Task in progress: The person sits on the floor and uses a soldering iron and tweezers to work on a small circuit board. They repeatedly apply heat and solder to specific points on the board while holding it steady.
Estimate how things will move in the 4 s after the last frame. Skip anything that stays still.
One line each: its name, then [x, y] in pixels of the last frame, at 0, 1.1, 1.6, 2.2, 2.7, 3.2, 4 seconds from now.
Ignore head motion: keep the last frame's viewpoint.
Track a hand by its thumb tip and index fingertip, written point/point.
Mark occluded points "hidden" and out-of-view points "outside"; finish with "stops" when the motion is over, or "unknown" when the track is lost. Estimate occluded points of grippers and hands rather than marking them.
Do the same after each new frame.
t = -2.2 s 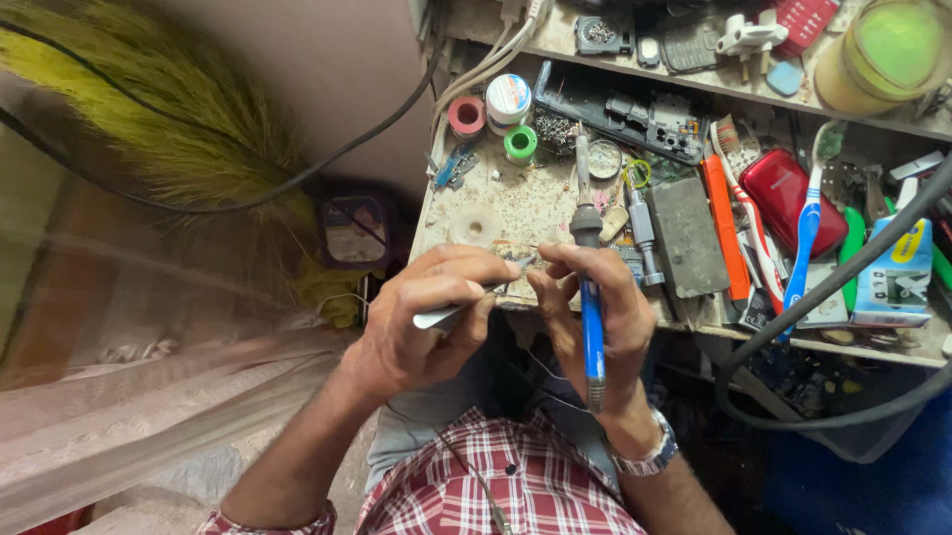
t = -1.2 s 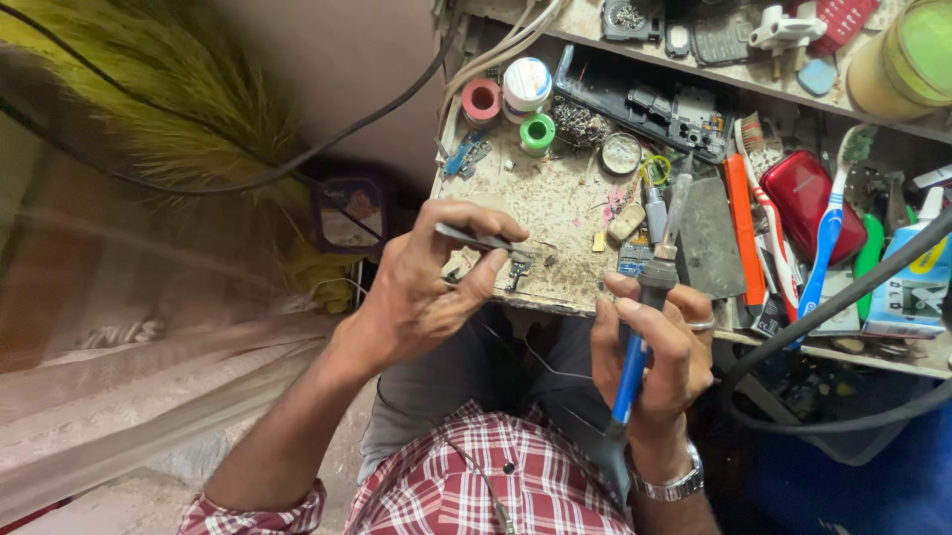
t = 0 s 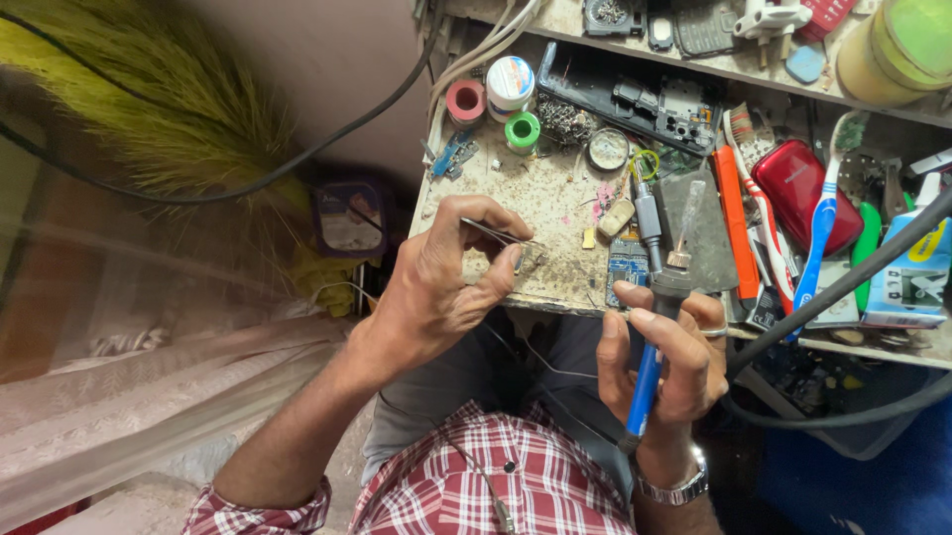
metal tweezers: [500, 235] [509, 245] [523, 242] [533, 241] [519, 218] [508, 221] [506, 218]
left hand: [516, 252]/[499, 215] [522, 264]/[519, 225] [532, 272]/[537, 225] [537, 262]/[551, 223] [530, 238]/[523, 198] [517, 239]/[508, 195] [515, 227]/[500, 185]

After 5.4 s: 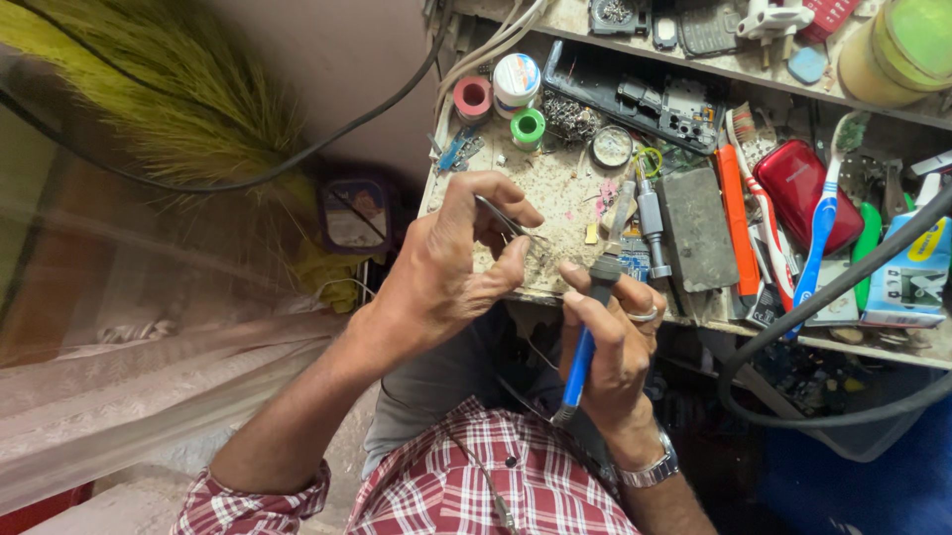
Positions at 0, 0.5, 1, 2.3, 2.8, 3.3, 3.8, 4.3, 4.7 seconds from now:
blue soldering iron: [593, 306] [604, 306] [598, 305] [669, 350] stops
metal tweezers: [506, 221] [516, 223] [516, 227] [492, 224] [497, 221] [522, 228] [536, 227] [528, 220] [514, 224]
left hand: [526, 239]/[509, 192] [534, 242]/[526, 192] [535, 249]/[529, 197] [507, 236]/[483, 187] [509, 231]/[490, 178] [532, 246]/[542, 188] [543, 244]/[562, 182] [539, 243]/[545, 176] [529, 239]/[522, 175]
right hand: [566, 294]/[578, 295] [574, 298]/[588, 298] [564, 300]/[583, 294] [663, 358]/[667, 306] [656, 353]/[665, 309] stops

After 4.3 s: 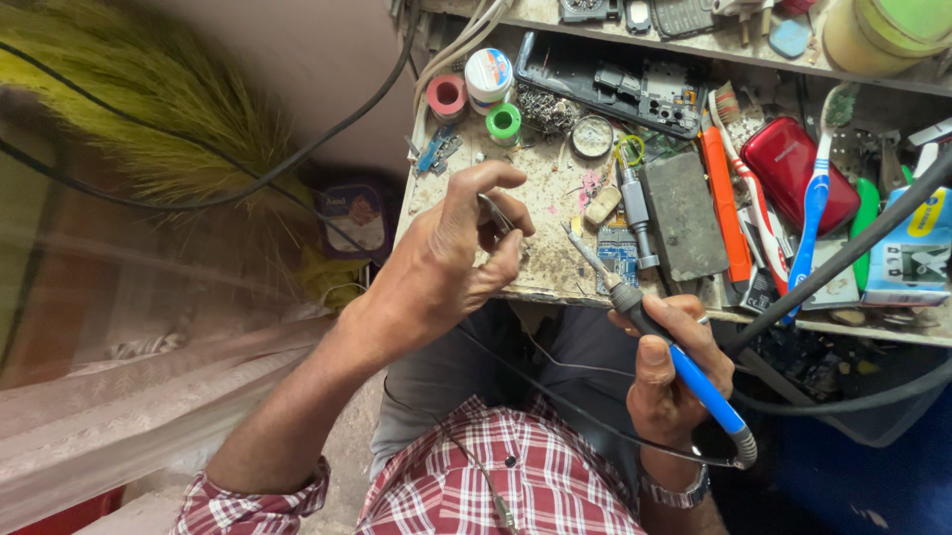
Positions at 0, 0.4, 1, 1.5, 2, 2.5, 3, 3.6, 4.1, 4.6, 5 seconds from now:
blue soldering iron: [660, 337] [657, 337] [657, 336] [642, 352] [652, 339] [655, 332] stops
metal tweezers: [501, 218] [487, 223] [487, 212] [485, 208] [476, 208] [478, 212] stops
left hand: [516, 240]/[513, 173] [505, 238]/[489, 174] [499, 226]/[486, 157] [494, 223]/[478, 159] [485, 219]/[462, 154] [492, 219]/[469, 158] [496, 223]/[475, 162] stops
right hand: [647, 343]/[652, 296] [644, 344]/[651, 297] [642, 339]/[651, 297] [613, 333]/[627, 314] [632, 309]/[634, 299] [638, 301]/[636, 299] stops

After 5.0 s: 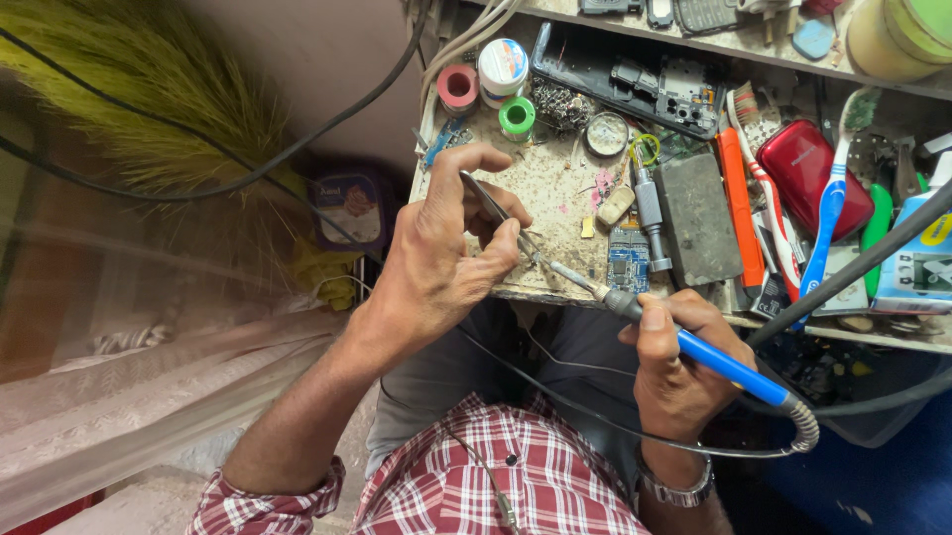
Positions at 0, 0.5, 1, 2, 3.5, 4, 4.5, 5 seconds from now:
blue soldering iron: [671, 334] [669, 333] [675, 334] [689, 326] stops
left hand: [513, 220]/[496, 158] [513, 219]/[494, 155] [510, 219]/[492, 156] [516, 222]/[503, 158] [521, 230]/[516, 166] [522, 226]/[515, 163] [520, 222]/[510, 161] [511, 218]/[495, 155]
right hand: [653, 299]/[648, 299] [652, 300]/[646, 299] [657, 301]/[651, 302] [672, 292]/[661, 296] stops

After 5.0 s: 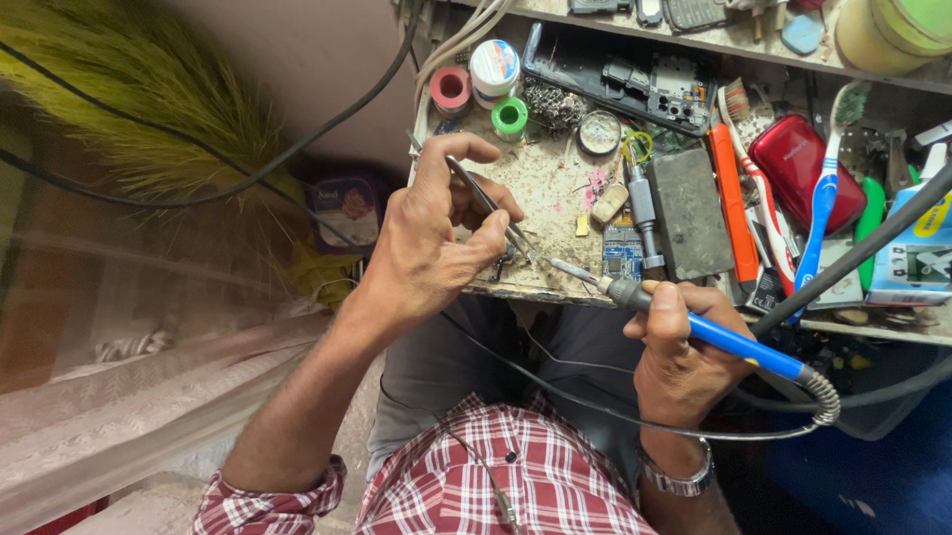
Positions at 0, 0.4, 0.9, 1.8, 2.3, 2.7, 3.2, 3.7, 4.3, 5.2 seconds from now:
blue soldering iron: [680, 320] [679, 320] [679, 322] [678, 323] [679, 324] [679, 324] [683, 323] [693, 323] [692, 322] [717, 339]
metal tweezers: [488, 204] [493, 210] [494, 208] [494, 206] [499, 204] [499, 204] [496, 205] [490, 213] [381, 257] [507, 248]
left hand: [501, 215]/[484, 153] [508, 220]/[492, 157] [509, 218]/[491, 157] [509, 216]/[494, 154] [514, 217]/[500, 156] [513, 216]/[500, 156] [511, 215]/[497, 156] [506, 222]/[484, 156] [398, 259]/[354, 221] [497, 245]/[504, 235]
right hand: [664, 286]/[655, 296] [664, 288]/[655, 297] [662, 290]/[653, 303] [663, 290]/[654, 300] [664, 289]/[654, 300] [663, 291]/[653, 300] [669, 291]/[657, 299] [680, 289]/[666, 289] [684, 291]/[669, 291] [717, 328]/[713, 298]

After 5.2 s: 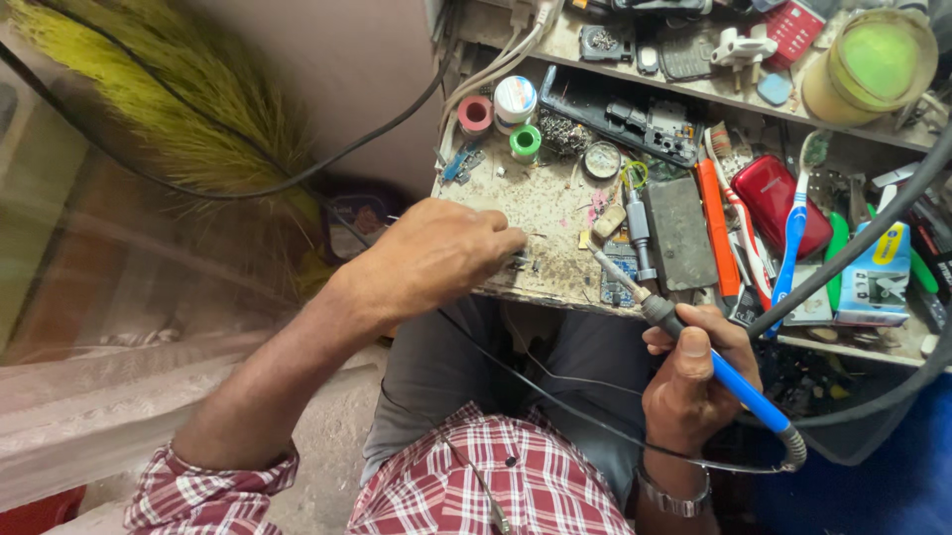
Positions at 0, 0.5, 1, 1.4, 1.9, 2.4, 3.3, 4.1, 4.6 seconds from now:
blue soldering iron: [693, 345] [681, 343] [648, 353] [606, 344] [598, 342] [593, 346] [630, 340] [619, 344] [599, 345]
metal tweezers: [509, 257] [483, 273] [478, 281] [475, 285] [475, 290] [476, 292] hidden [409, 272] [468, 280]
small black circuit board: [519, 262] [502, 255] [491, 260] stops
left hand: [500, 254]/[507, 246] [499, 264]/[480, 249] [501, 276]/[468, 264] [499, 281]/[474, 250] [498, 285]/[476, 261] [498, 288]/[478, 270] [490, 276]/[491, 255] [389, 244]/[433, 245] [487, 290]/[476, 268]
right hand: [692, 333]/[690, 310] [675, 332]/[677, 307] [633, 337]/[636, 310] [581, 329]/[593, 308] [575, 326]/[582, 307] [566, 328]/[575, 310] [612, 324]/[616, 301] [594, 328]/[605, 305] [570, 330]/[580, 310]

